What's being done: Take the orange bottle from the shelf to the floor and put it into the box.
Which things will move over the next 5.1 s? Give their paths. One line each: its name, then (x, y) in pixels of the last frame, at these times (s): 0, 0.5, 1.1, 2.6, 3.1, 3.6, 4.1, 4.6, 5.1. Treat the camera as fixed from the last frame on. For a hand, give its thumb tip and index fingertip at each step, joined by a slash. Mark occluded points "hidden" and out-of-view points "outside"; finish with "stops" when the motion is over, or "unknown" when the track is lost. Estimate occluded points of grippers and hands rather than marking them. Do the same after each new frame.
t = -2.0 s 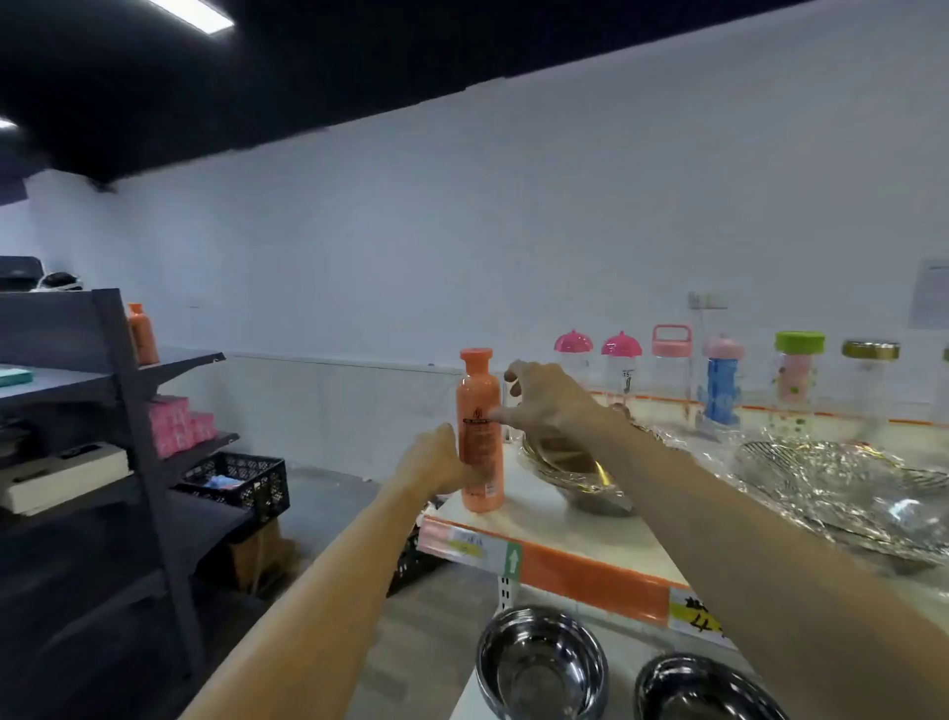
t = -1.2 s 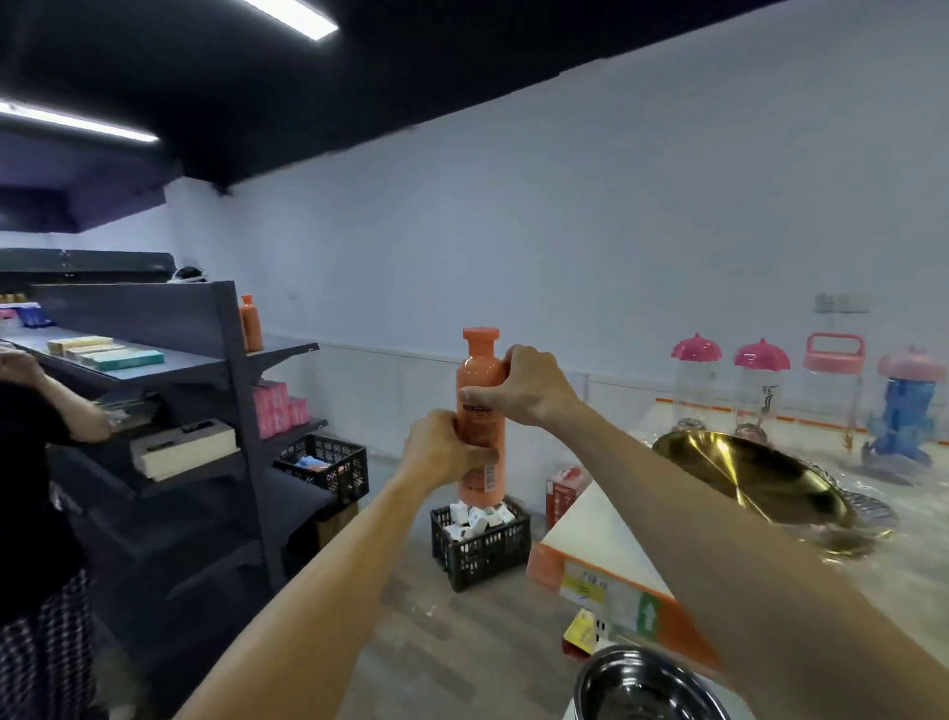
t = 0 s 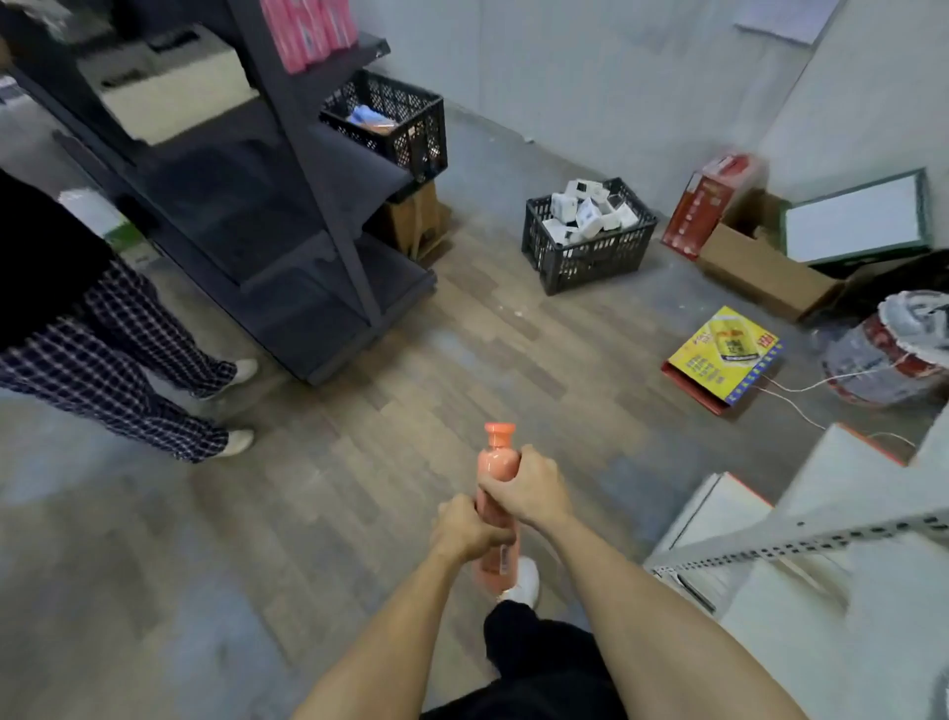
orange shampoo bottle: (498, 508) (491, 321) (478, 192) (429, 28) (377, 20) (377, 13) outside outside outside
left hand: (516, 534)/(492, 532) (506, 337)/(492, 345) (490, 199)/(474, 212) (438, 34)/(429, 38) (389, 16)/(383, 34) (387, 3)/(385, 19) outside outside outside
right hand: (481, 475)/(512, 472) (476, 294)/(498, 296) (464, 163)/(484, 179) (412, 2)/(426, 23) (360, 4)/(363, 13) (371, 4)/(360, 13) outside outside outside

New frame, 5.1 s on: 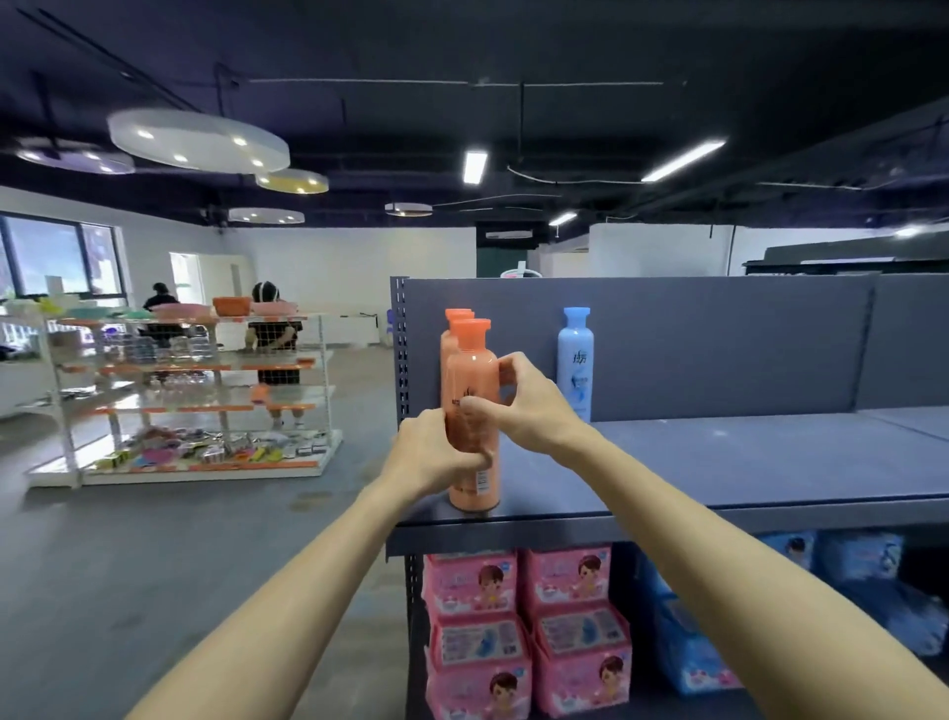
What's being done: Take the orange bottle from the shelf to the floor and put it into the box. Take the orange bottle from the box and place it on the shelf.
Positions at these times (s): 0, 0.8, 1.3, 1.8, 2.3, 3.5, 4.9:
orange shampoo bottle: (473, 417) (479, 409) (467, 402) (462, 396) (464, 391) hidden hidden
left hand: (485, 455)/(472, 442) (487, 458)/(454, 434) (485, 452)/(446, 425) (467, 440)/(452, 408) (465, 436)/(453, 404) outside outside
right hand: (463, 402)/(488, 378) (463, 398)/(489, 355) (459, 369)/(480, 358) (455, 366)/(477, 350) (455, 363)/(479, 347) outside outside

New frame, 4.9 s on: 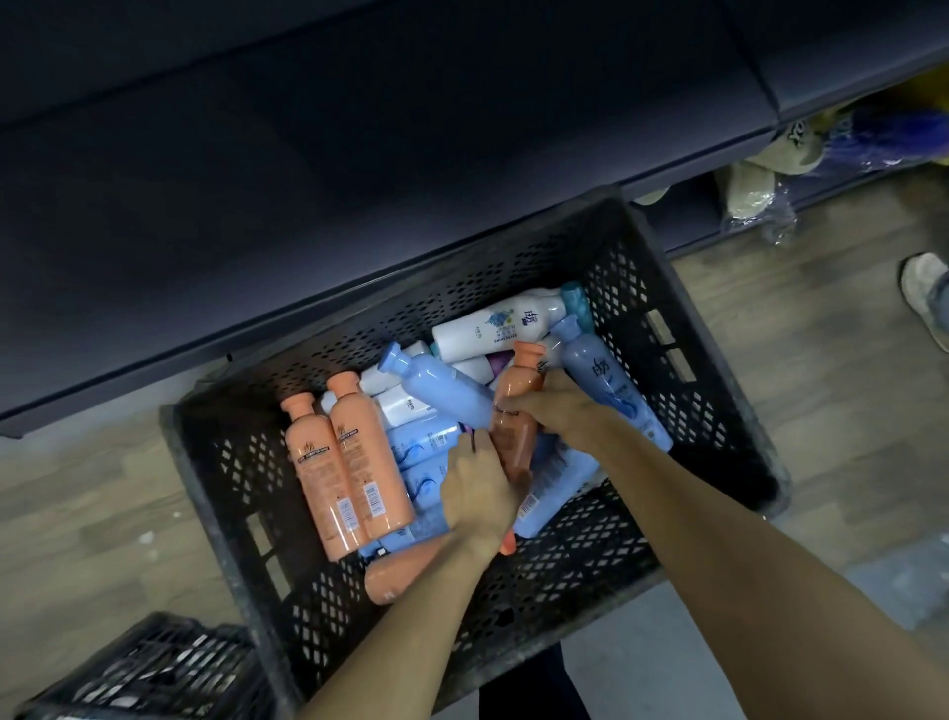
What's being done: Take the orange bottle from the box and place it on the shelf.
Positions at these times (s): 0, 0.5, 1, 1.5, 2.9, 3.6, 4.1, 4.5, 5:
orange shampoo bottle: (516, 416) (469, 382) hidden hidden hidden hidden hidden hidden hidden
left hand: (524, 469)/(489, 440) (479, 461)/(457, 438) unknown
right hand: (494, 406)/(522, 391) (402, 397)/(474, 339) unknown

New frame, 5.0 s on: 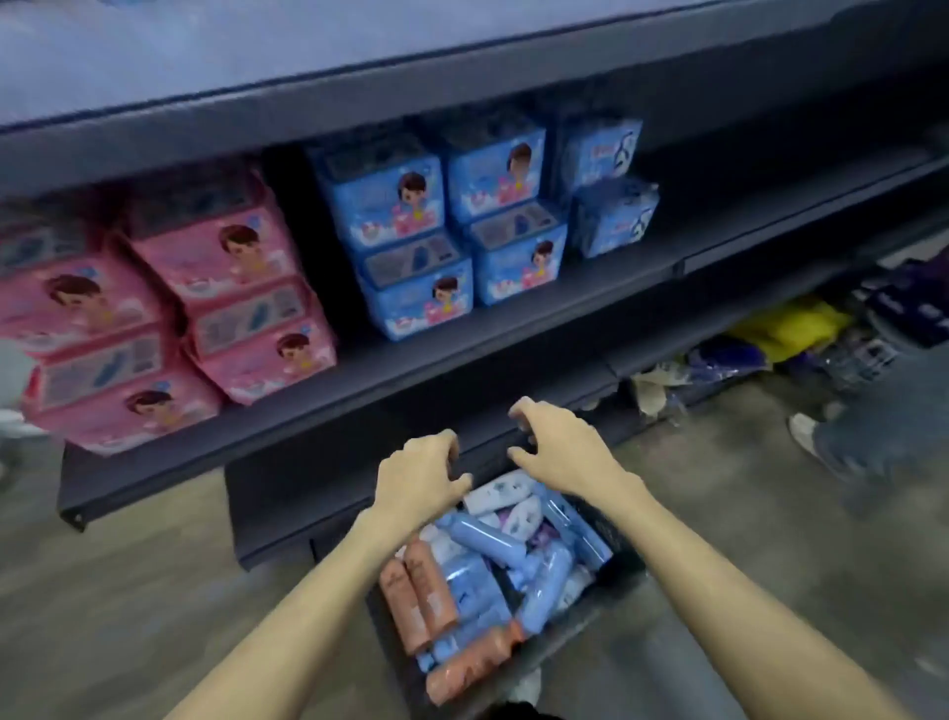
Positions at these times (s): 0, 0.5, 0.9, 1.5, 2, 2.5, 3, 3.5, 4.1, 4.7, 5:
orange shampoo bottle: (429, 583) (429, 583) (429, 583) (430, 573) (435, 584) (425, 513) (412, 465) (269, 303) outside outside outside
left hand: (471, 475)/(456, 458) (519, 606)/(495, 588) (481, 600)/(456, 591) (461, 586)/(428, 600) (454, 621)/(423, 612) (445, 573)/(406, 555) (421, 534)/(415, 490) (356, 426)/(288, 371) outside outside outside
right hand: (508, 452)/(513, 418) (583, 564)/(593, 552) (535, 577)/(544, 565) (479, 602)/(487, 592) (430, 567)/(444, 550) (408, 513)/(434, 483) (413, 500)/(410, 421) (186, 372)/(236, 236) unknown

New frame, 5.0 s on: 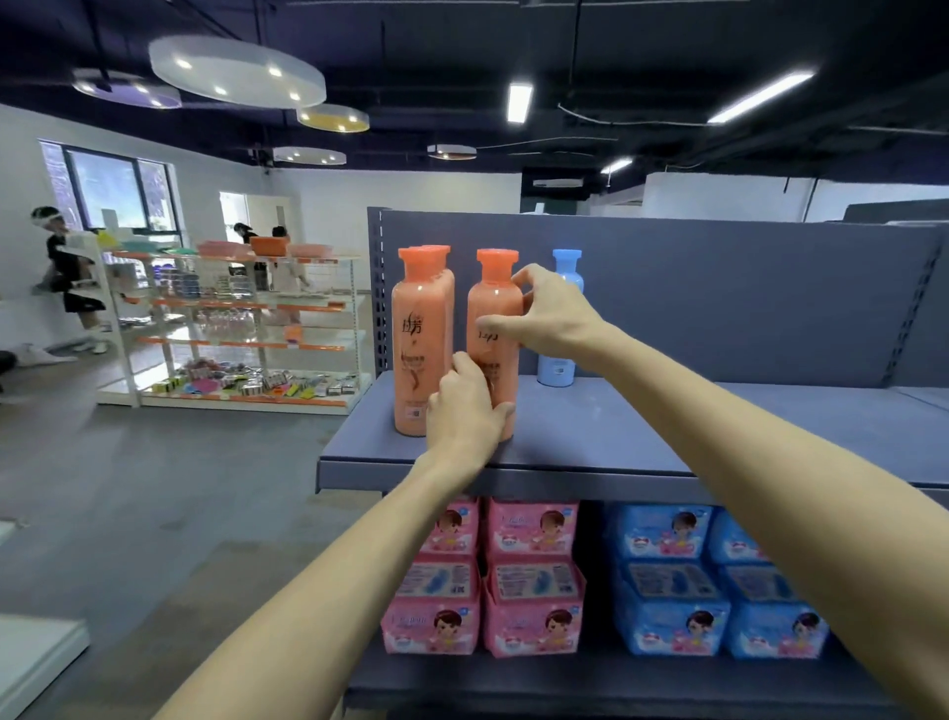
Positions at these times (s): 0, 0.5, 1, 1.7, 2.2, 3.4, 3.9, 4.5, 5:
orange shampoo bottle: (494, 344) (490, 316) (481, 312) stops
left hand: (508, 401)/(471, 376) (485, 363)/(461, 340) (480, 358)/(455, 333) (479, 356)/(460, 334) (505, 357)/(509, 348) outside outside outside outside
right hand: (480, 325)/(505, 297) (480, 304)/(502, 283) (473, 299)/(492, 278) (472, 298)/(491, 276) (505, 291)/(532, 276) outside outside outside outside

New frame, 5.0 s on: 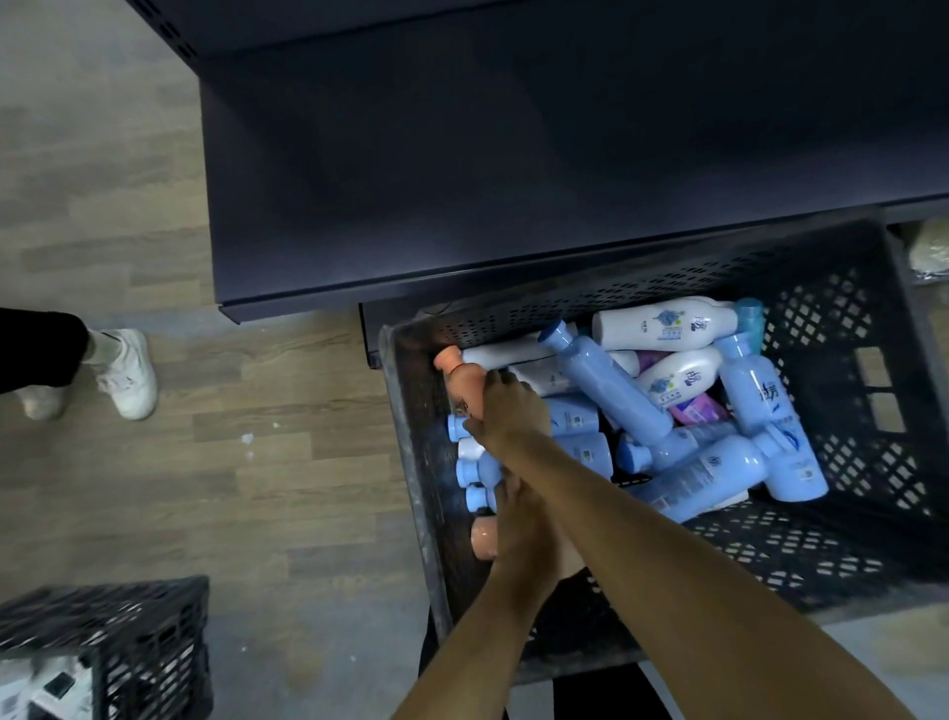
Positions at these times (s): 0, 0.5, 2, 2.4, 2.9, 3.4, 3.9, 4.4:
orange shampoo bottle: (482, 408) (519, 411) hidden hidden hidden hidden hidden hidden
left hand: (566, 469)/(542, 460) (572, 509)/(537, 485) unknown
right hand: (467, 419)/(493, 381) (497, 419)/(516, 387) unknown

